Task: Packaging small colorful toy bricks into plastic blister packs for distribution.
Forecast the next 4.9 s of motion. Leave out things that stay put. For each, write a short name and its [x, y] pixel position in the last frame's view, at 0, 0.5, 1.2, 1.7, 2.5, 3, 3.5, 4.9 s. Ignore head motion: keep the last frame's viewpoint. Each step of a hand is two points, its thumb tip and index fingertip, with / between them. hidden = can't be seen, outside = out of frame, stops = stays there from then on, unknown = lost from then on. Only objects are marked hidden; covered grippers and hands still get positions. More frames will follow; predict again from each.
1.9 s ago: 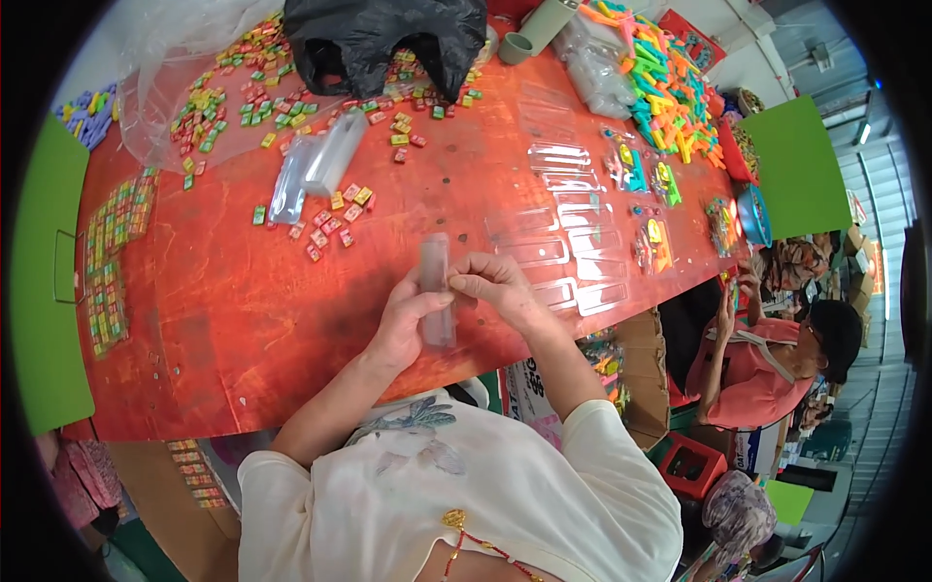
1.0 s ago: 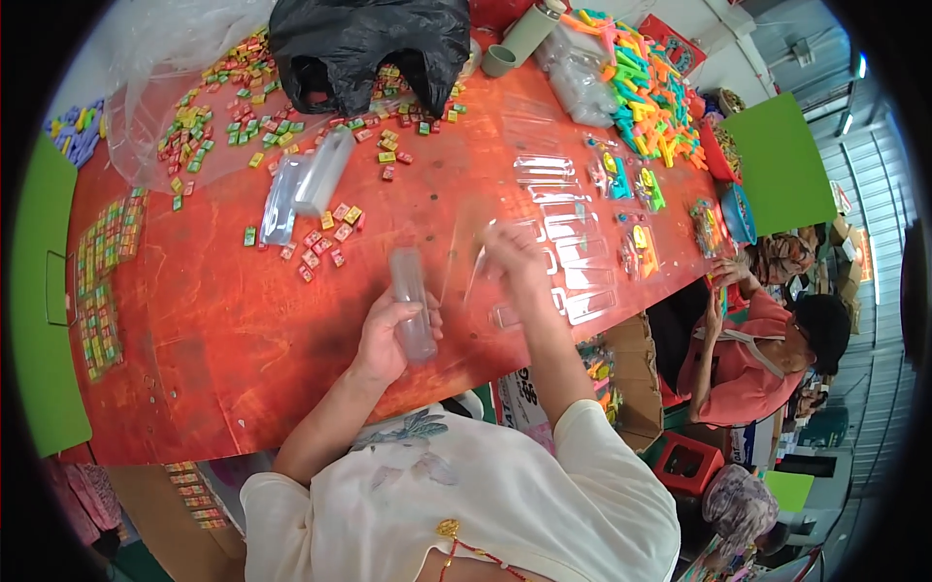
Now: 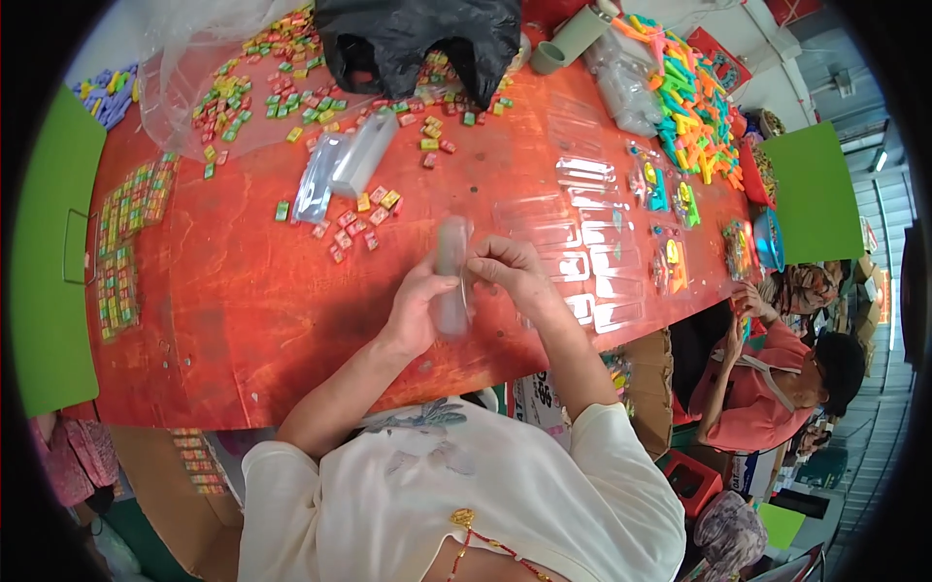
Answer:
stack of clear blister trays: [450, 279] [440, 269] [434, 258] [435, 257] [429, 249] [412, 218] [417, 213] [434, 216]
clear blister tray: [462, 268] [532, 189] hidden hidden hidden hidden hidden hidden
clear blister tray: hidden hidden [482, 239] [508, 154] hidden hidden hidden hidden
left hand: [452, 280]/[468, 253] [442, 269]/[450, 250] [432, 253]/[451, 239] [438, 256]/[444, 241] [434, 254]/[439, 227] [418, 222]/[420, 196] [427, 215]/[425, 186] [442, 215]/[444, 189]
right hand: [472, 263]/[469, 268] [521, 196]/[523, 191] [486, 212]/[482, 220] [518, 163]/[516, 158] [452, 79]/[486, 89] [436, 120]/[451, 109] [438, 120]/[444, 111] [493, 147]/[490, 142]

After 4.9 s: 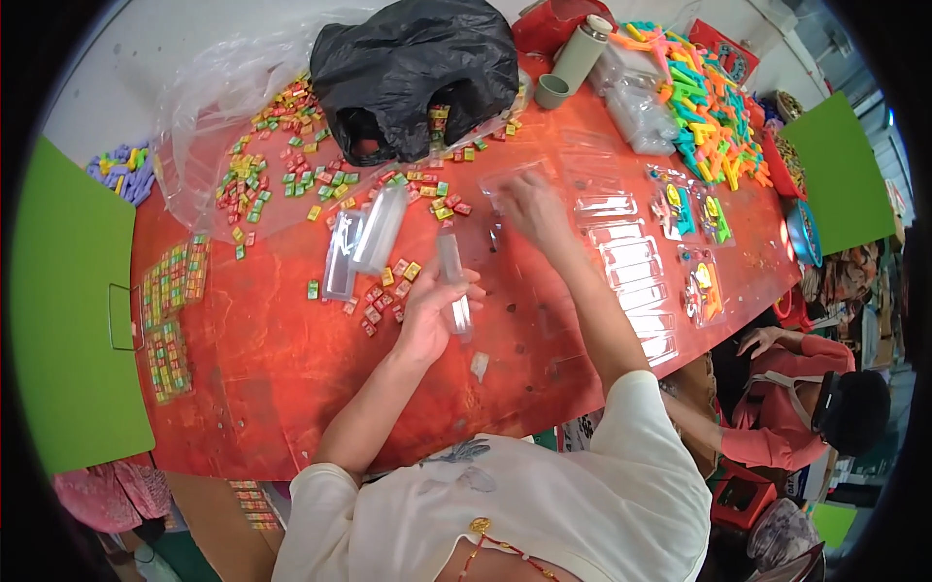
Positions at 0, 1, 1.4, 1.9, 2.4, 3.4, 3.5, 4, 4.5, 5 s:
stack of clear blister trays: [453, 285] [465, 298] [459, 246] [429, 232] [428, 314] [355, 334] [365, 362] [436, 417] stops
clear blister tray: hidden [523, 243] [541, 144] [501, 157] [501, 153] hidden hidden hidden hidden hidden
small yellow toy brick: hidden hidden hidden hidden [418, 185] [370, 296] stops
left hand: [459, 285]/[460, 256] [471, 296]/[473, 271] [461, 239]/[464, 217] [428, 228]/[429, 210] [435, 319]/[436, 277] [355, 331]/[351, 296] [367, 361]/[357, 318] [446, 424]/[445, 374] stops
right hand: [506, 201]/[503, 196] [528, 225]/[522, 231] [535, 137]/[536, 137] [507, 167]/[504, 162] [420, 200]/[428, 181] [369, 257]/[370, 247] [367, 327]/[370, 326] [448, 409]/[445, 409] stops

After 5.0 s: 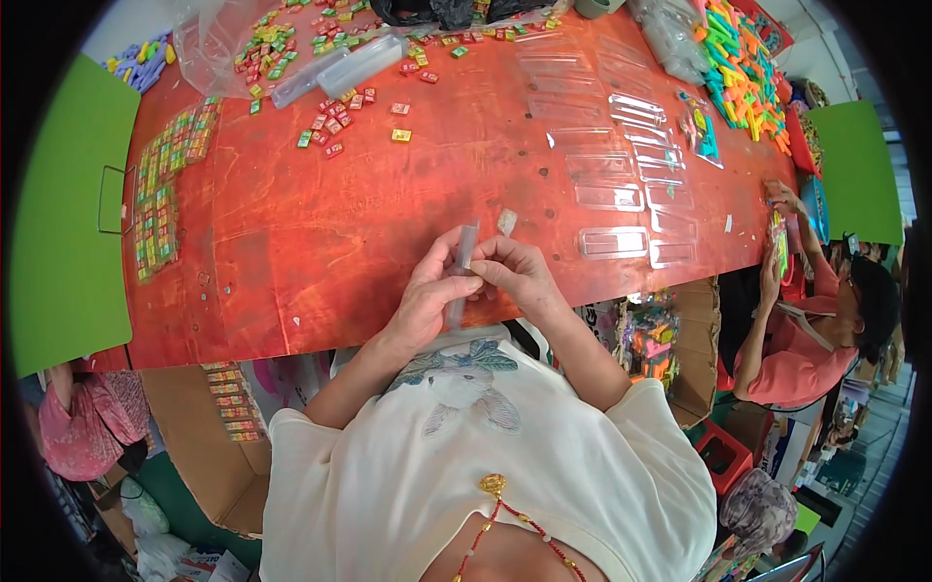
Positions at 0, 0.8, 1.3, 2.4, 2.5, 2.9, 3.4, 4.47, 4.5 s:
stack of clear blister trays: [460, 275] [434, 261] [465, 275] [448, 268] [451, 268] [466, 270] [441, 261] [428, 248] [430, 248]
clear blister tray: hidden [544, 260] [537, 244] hidden hidden [526, 270] stops
clear blister tray: hidden hidden hidden hidden hidden hidden [520, 179] [499, 184] [499, 184]
left hand: [470, 274]/[472, 228] [435, 261]/[434, 217] [477, 281]/[472, 230] [454, 267]/[449, 223] [458, 271]/[454, 224] [479, 276]/[472, 222] [447, 257]/[445, 215] [429, 247]/[432, 209] [430, 247]/[432, 208]
right hand: [478, 263]/[469, 261] [541, 251]/[542, 240] [519, 279]/[517, 262] [529, 227]/[522, 218] [531, 235]/[525, 227] [477, 266]/[478, 256] [541, 186]/[541, 182] [522, 149]/[518, 146] [522, 137]/[519, 131]

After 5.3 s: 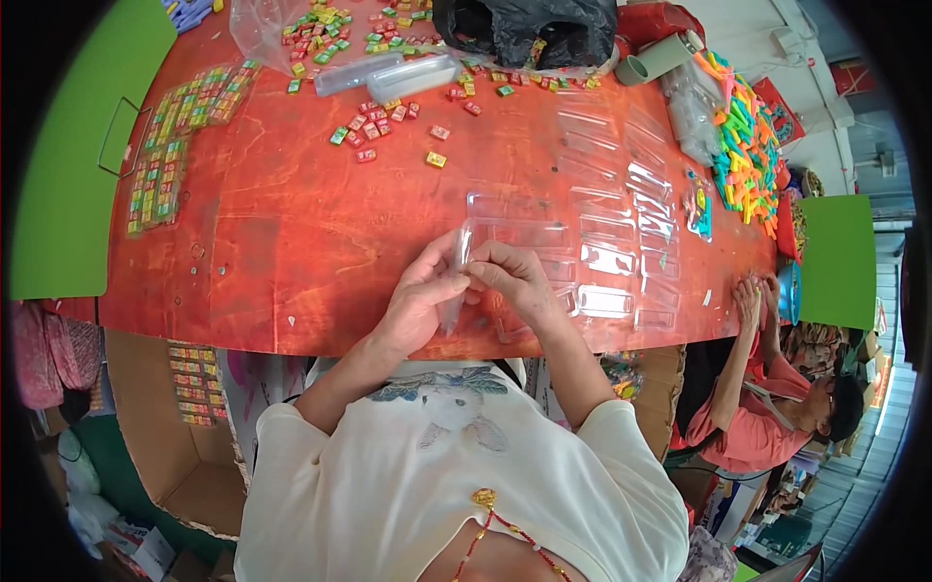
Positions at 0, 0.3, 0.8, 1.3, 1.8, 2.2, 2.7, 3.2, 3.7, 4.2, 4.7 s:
stack of clear blister trays: [456, 275] [441, 275] [445, 272] [442, 271] [445, 267] [421, 261] [418, 255] [440, 246] [441, 240] [438, 234] [452, 227]
clear blister tray: hidden [525, 174] [505, 169] [505, 169] [505, 169] [505, 169] hidden hidden hidden hidden hidden
clear blister tray: hidden hidden hidden hidden hidden [498, 218] [521, 127] [516, 136] stops
left hand: [459, 278]/[465, 233] [443, 274]/[447, 235] [455, 276]/[451, 228] [454, 277]/[448, 229] [449, 271]/[448, 226] [419, 255]/[427, 220] [415, 250]/[417, 211] [445, 247]/[441, 203] [446, 240]/[441, 194] [435, 224]/[434, 194] [448, 215]/[452, 184]
right hand: [474, 268]/[468, 275] [536, 169]/[537, 167] [452, 262]/[454, 259] [453, 261]/[450, 259] [460, 262]/[453, 258] [516, 206]/[510, 205] [519, 135]/[523, 133] [452, 219]/[454, 221] [454, 226]/[445, 229] [503, 154]/[496, 156] [471, 204]/[467, 206]

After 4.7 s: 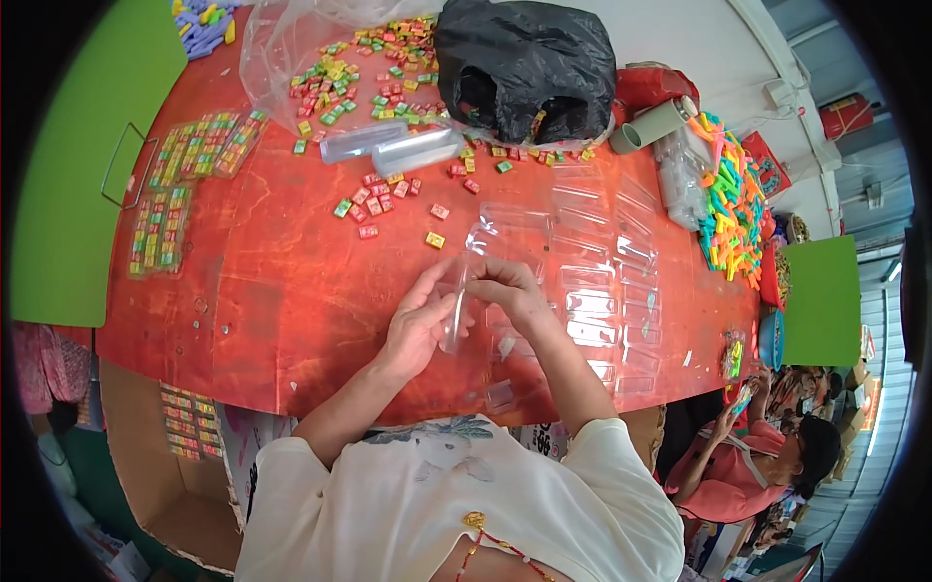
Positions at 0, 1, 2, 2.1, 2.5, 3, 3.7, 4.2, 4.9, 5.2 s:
stack of clear blister trays: [451, 306] [455, 291] [432, 254] [423, 259] hidden hidden hidden hidden hidden hidden
clear blister tray: hidden [464, 266] [529, 192] [519, 191] [517, 178] stops
left hand: [448, 295]/[452, 261] [467, 293]/[476, 267] [431, 267]/[440, 246] [423, 271]/[433, 246] [412, 294]/[428, 273] [425, 224]/[438, 208] [436, 372]/[460, 339] [467, 348]/[477, 296] [509, 291]/[488, 239] [512, 254]/[490, 207]
right hand: [471, 285]/[467, 287] [468, 279]/[462, 281] [525, 199]/[523, 196] [519, 200]/[518, 197] [483, 195]/[482, 188] [504, 223]/[502, 212] [532, 355]/[537, 337] [513, 372]/[533, 345] [510, 359]/[542, 328] [517, 351]/[545, 320]

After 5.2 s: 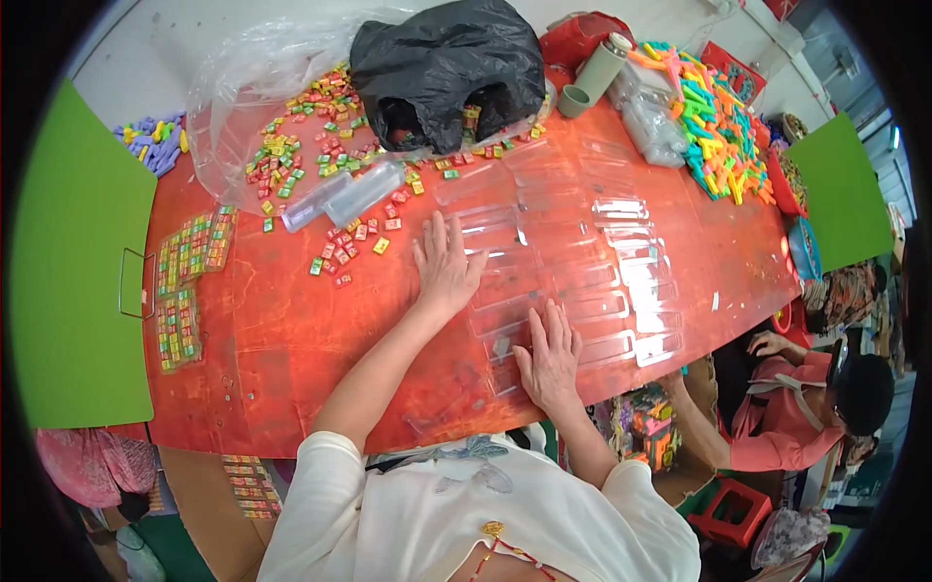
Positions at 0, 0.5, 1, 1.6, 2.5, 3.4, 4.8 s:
thin stack of clear blister trays: [315, 202] [315, 202] [314, 206] [290, 205] [378, 298] [391, 312] [359, 408]
thick stack of clear blister trays: [364, 192] [364, 192] [364, 192] [358, 191] [330, 194] stops
clear blister tray: hidden hidden hidden hidden hidden [396, 312] [429, 361]
left hand: [486, 256]/[451, 220] [470, 252]/[456, 221] [358, 208]/[342, 176] [289, 231]/[282, 211] [377, 303]/[383, 270] [412, 325]/[381, 274] [357, 423]/[374, 384]
right hand: [518, 349]/[536, 311] [482, 223]/[488, 192] [475, 221]/[480, 200] [378, 203]/[365, 169] [388, 279]/[371, 247] [405, 301]/[403, 300] [445, 394]/[431, 371]

